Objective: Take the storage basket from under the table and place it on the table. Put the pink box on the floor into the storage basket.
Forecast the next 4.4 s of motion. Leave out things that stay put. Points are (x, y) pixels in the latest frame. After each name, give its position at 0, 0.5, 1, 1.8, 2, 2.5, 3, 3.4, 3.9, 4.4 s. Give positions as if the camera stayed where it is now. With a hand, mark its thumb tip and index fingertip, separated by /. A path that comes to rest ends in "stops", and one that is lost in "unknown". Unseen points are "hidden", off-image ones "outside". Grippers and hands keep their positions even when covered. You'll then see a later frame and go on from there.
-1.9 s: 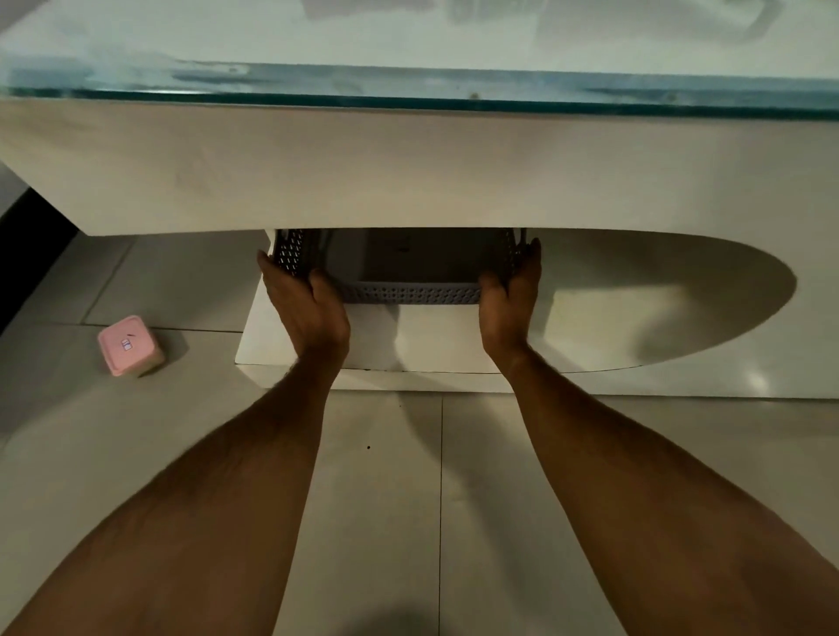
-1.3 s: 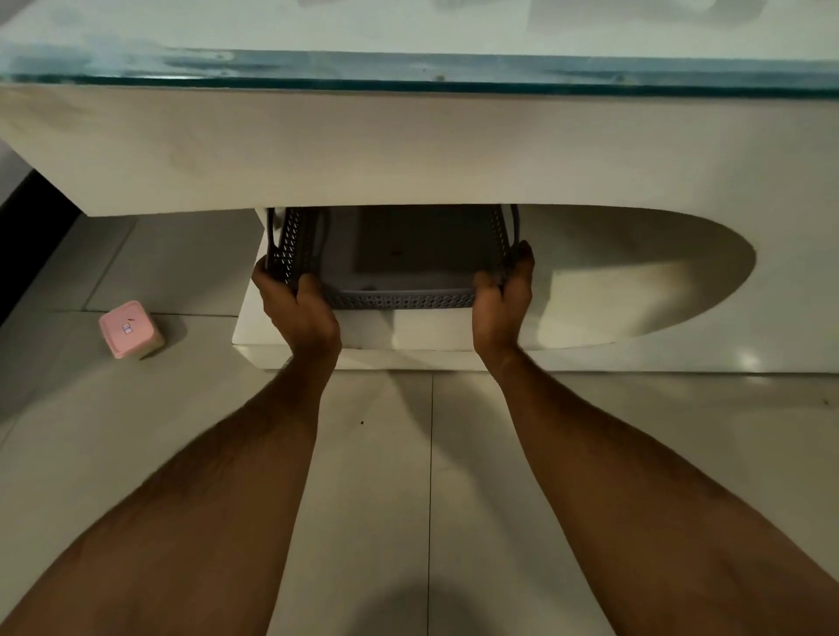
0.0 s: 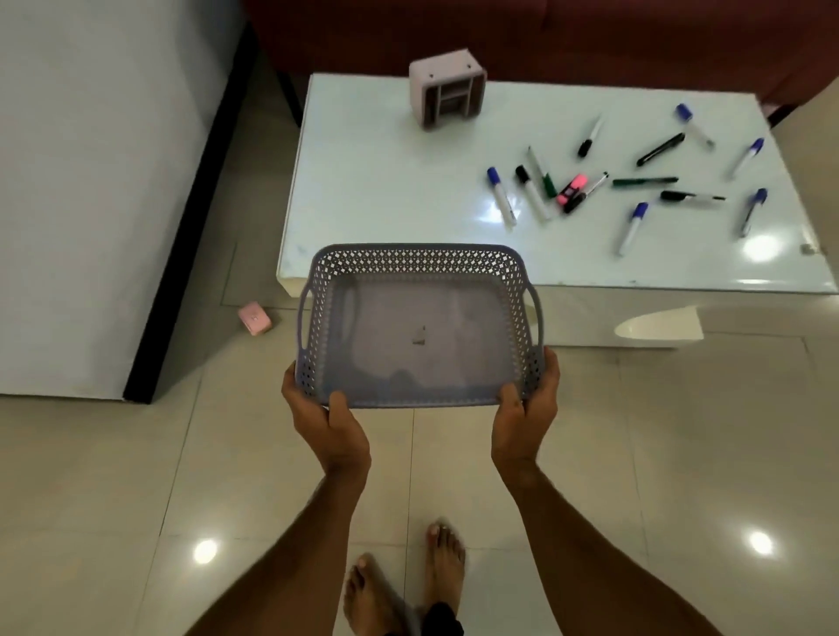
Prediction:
gray perforated storage basket: (419, 328) (405, 236) (399, 203) (409, 203) (410, 203) (422, 218) stops
small pink lidded box: (254, 317) (254, 317) (254, 317) (254, 317) (254, 317) (254, 317) (254, 317) (254, 317) (257, 317) (212, 279)
left hand: (341, 395)/(308, 357) (336, 283)/(309, 258) (334, 243)/(310, 216) (338, 225)/(315, 199) (340, 222)/(314, 200) (287, 182)/(256, 164) (160, 221)/(124, 206) (200, 289)/(180, 280) (250, 326)/(253, 335) (197, 280)/(200, 279)
right hand: (506, 391)/(540, 348) (484, 283)/(514, 249) (465, 245)/(494, 209) (461, 225)/(494, 196) (464, 222)/(501, 194) (375, 173)/(404, 127) (186, 191)/(203, 150) (208, 271)/(226, 244) (259, 323)/(263, 310) (214, 281)/(213, 266)

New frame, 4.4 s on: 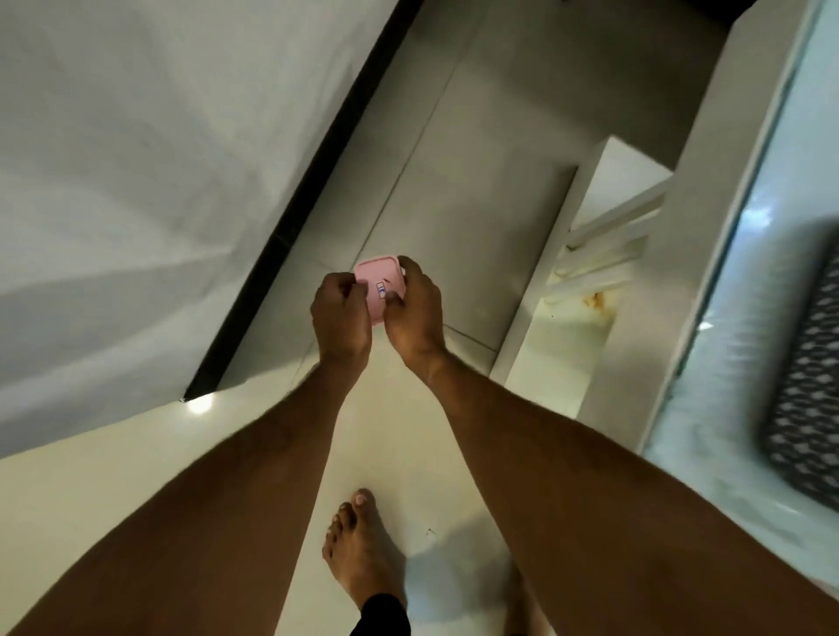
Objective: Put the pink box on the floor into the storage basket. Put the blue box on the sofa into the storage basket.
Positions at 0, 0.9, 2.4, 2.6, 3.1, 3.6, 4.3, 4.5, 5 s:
small pink lidded box: (380, 287) outside outside outside outside stops
left hand: (361, 288)/(362, 281) outside outside outside outside unknown
right hand: (384, 296)/(388, 264) outside outside outside outside outside outside outside outside

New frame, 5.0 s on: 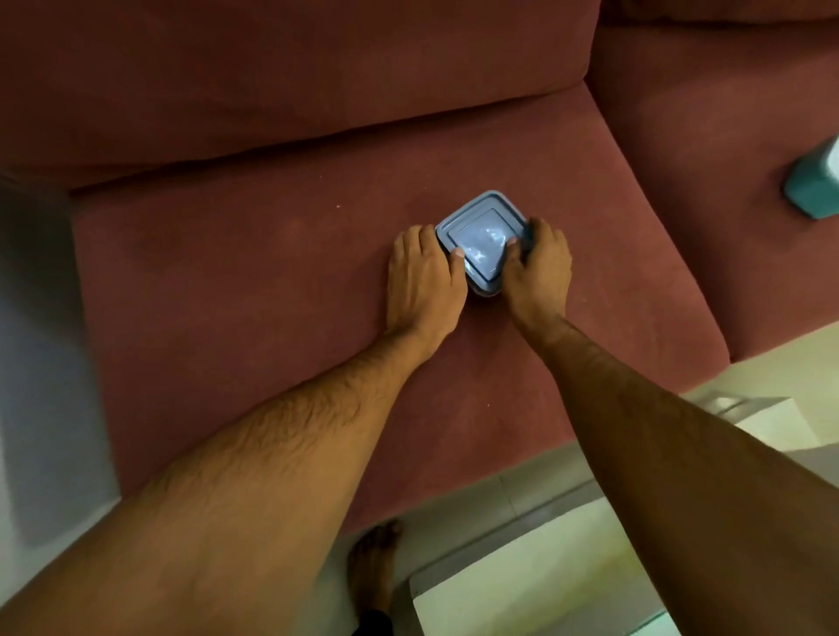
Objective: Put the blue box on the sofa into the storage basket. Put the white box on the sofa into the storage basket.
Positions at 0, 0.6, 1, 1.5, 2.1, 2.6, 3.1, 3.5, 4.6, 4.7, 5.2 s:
square blue lidded box: (485, 240) (514, 367) (575, 614) outside outside outside outside outside outside outside hidden
left hand: (455, 245)/(437, 233) (466, 368)/(453, 350) (516, 618)/(500, 586) outside outside outside outside outside unknown
right hand: (517, 241)/(529, 224) (561, 367)/(566, 339) (628, 591)/(629, 546) outside outside outside outside outside outside outside unknown

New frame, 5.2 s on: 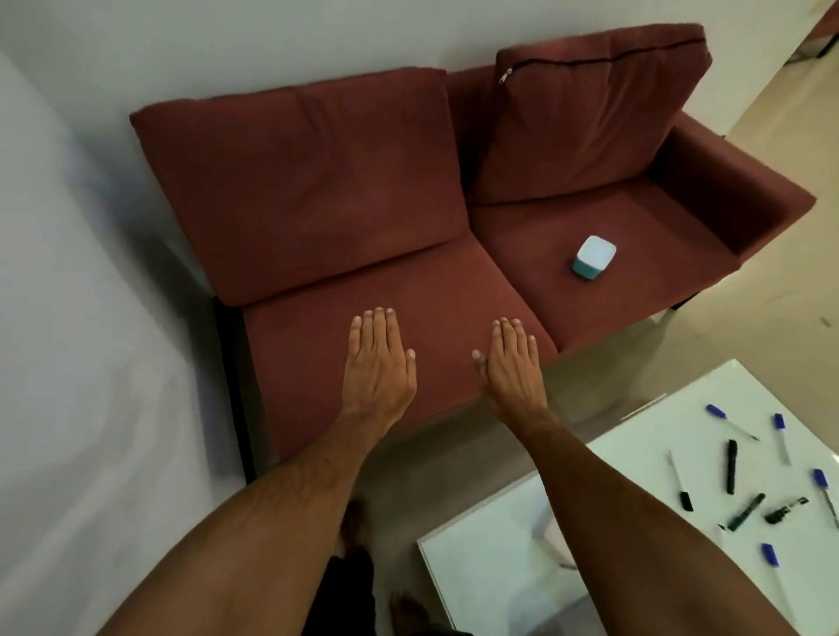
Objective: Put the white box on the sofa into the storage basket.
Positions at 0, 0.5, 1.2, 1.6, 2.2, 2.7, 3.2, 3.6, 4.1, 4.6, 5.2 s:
teal box with white lid: (594, 257) (594, 257) (594, 257) (594, 257) (590, 257) (554, 242) (479, 205) (404, 213) (430, 283) (475, 504) outside
left hand: (406, 348)/(382, 313) (451, 228)/(441, 201) (561, 208)/(553, 191) (582, 227)/(568, 217) (580, 253)/(573, 262) (536, 240)/(535, 243) (452, 202)/(454, 205) (375, 202)/(378, 210) (396, 261)/(405, 275) (416, 464)/(428, 461) outside
right hand: (479, 351)/(500, 326) (504, 254)/(527, 244) (593, 219)/(610, 213) (608, 231)/(617, 224) (599, 247)/(596, 244) (571, 235)/(571, 238) (497, 192)/(496, 195) (432, 208)/(430, 210) (468, 275)/(466, 273) (523, 473)/(512, 458) outside

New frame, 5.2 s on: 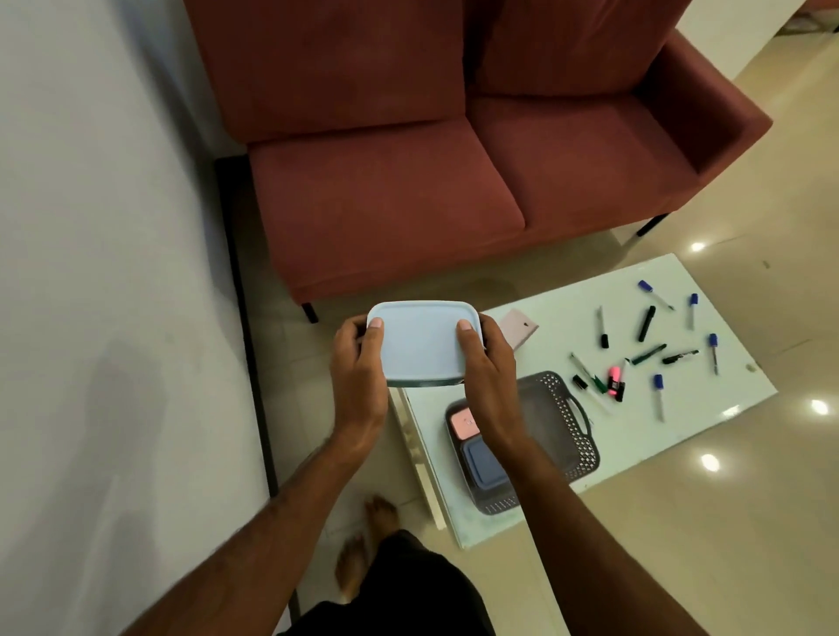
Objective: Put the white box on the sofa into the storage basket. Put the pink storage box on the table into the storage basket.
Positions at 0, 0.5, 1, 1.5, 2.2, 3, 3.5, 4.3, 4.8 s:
teal box with white lid: (423, 342) (551, 424) (547, 409) (520, 405) (528, 407) stops
pink compartment organizer: (515, 329) (515, 329) (515, 329) (515, 329) (515, 329) (515, 327) (559, 388) (552, 449) (549, 452)
left hand: (374, 321)/(386, 325) (501, 409)/(501, 403) (514, 405)/(508, 403) (497, 405)/(493, 398) (505, 382)/(490, 373) (506, 339)/(499, 335) (531, 388)/(532, 389) (531, 456)/(531, 450) (528, 462)/(521, 451)
right hand: (467, 324)/(454, 321) (579, 406)/(568, 400) (559, 397)/(554, 386) (529, 396)/(526, 390) (552, 365)/(554, 355) (539, 322)/(533, 315) (592, 380)/(583, 367) (581, 435)/(571, 428) (583, 450)/(570, 437)

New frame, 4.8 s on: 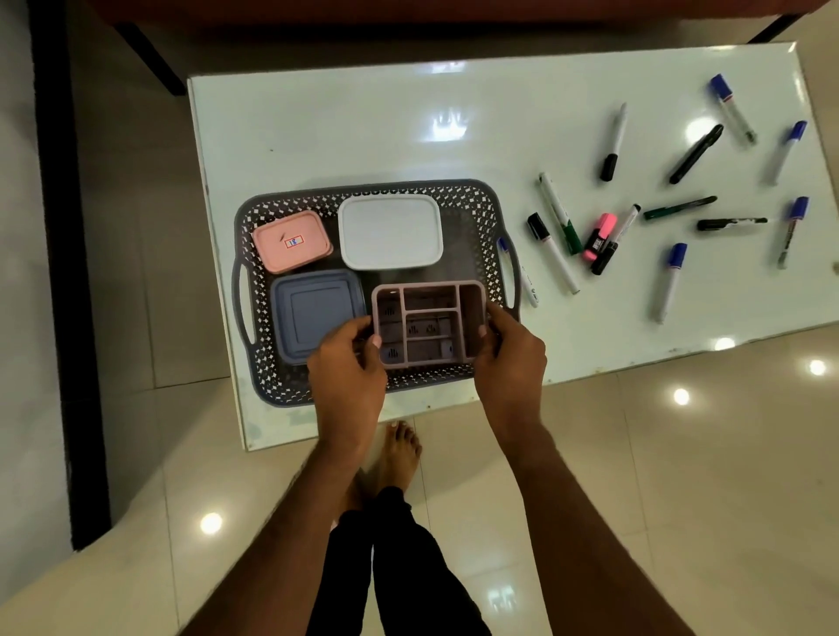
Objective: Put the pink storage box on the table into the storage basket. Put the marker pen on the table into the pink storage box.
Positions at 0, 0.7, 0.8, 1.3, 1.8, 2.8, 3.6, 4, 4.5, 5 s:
white marker with blue cap: (520, 273) (520, 273) (520, 273) (520, 273) (518, 226) (592, 195) (362, 288) (376, 295) (385, 294) (379, 300)
white marker with black cap: (553, 253) (553, 253) (553, 253) (553, 253) (568, 230) (696, 234) (531, 276) (493, 296) stops
white marker with green cap: (560, 214) (560, 214) (560, 214) (560, 214) (560, 214) (583, 184) (360, 269) (362, 272) (374, 289) (381, 282)
white marker with blue cap: (670, 282) (670, 282) (670, 282) (670, 282) (670, 282) (681, 232) (512, 269) (484, 281) stops
left hand: (374, 332)/(370, 311) (377, 323)/(370, 306) (387, 306)/(370, 290) (568, 263)/(547, 234) (534, 272)/(512, 239) (582, 216)/(578, 209) (382, 286)/(365, 269) (394, 295)/(362, 264) (395, 292)/(377, 270) (390, 284)/(376, 265)
right hand: (491, 331)/(476, 306) (499, 304)/(491, 298) (532, 286)/(522, 279) (579, 257)/(576, 258) (573, 252)/(577, 255) (674, 250)/(668, 247) (495, 279)/(515, 260) (474, 292)/(499, 263) (477, 289)/(484, 267) (480, 282)/(490, 264)

